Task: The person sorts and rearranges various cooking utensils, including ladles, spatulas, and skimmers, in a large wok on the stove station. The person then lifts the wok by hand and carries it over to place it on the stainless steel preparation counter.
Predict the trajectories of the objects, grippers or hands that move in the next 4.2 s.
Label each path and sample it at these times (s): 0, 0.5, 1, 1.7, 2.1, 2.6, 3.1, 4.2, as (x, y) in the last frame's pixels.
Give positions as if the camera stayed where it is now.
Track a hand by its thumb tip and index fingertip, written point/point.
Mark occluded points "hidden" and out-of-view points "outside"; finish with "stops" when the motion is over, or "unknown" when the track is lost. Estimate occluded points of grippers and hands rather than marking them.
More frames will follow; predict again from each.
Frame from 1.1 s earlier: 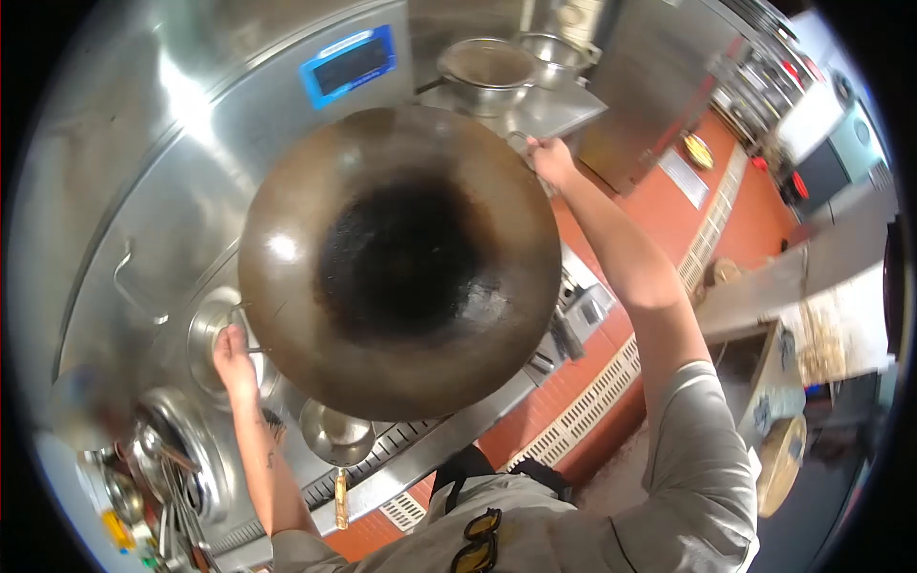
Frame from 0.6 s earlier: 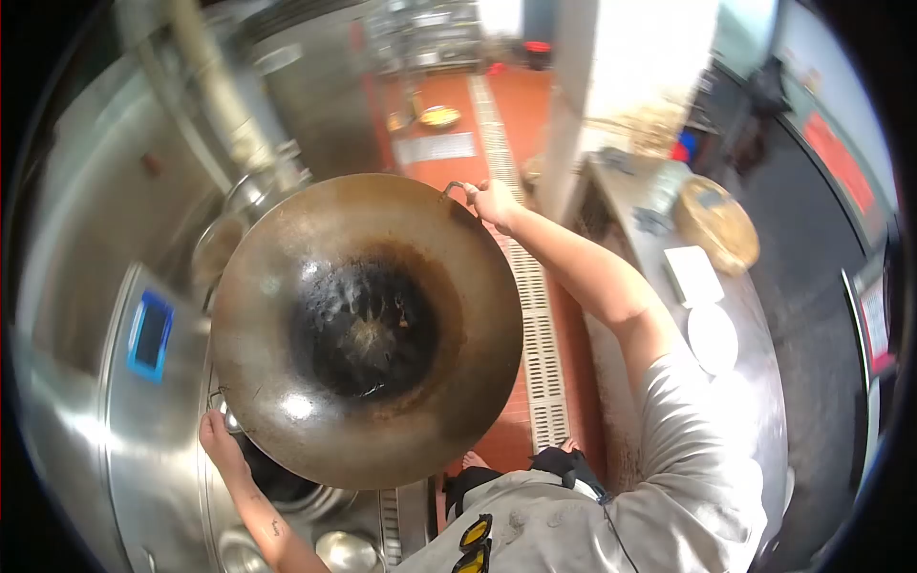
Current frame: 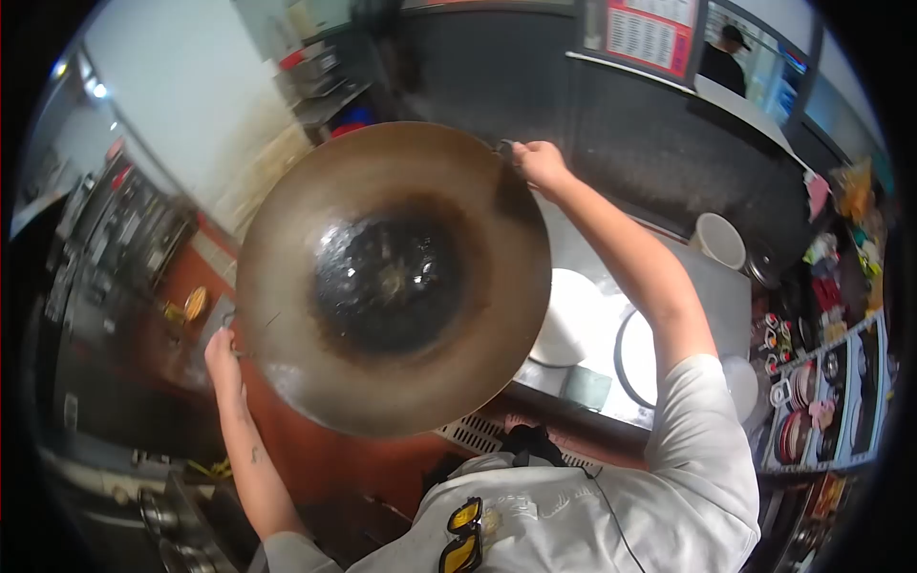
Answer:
large two-handled wok: (393, 278) (557, 204) (581, 203) stops
left hand: (225, 330)/(233, 337) (436, 141)/(440, 149) (486, 133)/(489, 140) (490, 135)/(491, 145) (488, 138)/(485, 147) (468, 139)/(468, 145) (472, 282)/(472, 289) (585, 398)/(574, 396)
right hand: (514, 145)/(514, 160) (688, 176)/(685, 189) (703, 204)/(698, 214) (697, 207)/(693, 218) (699, 212)/(699, 224) (698, 212)/(701, 224) (649, 329)/(641, 334) (626, 467)/(622, 468)

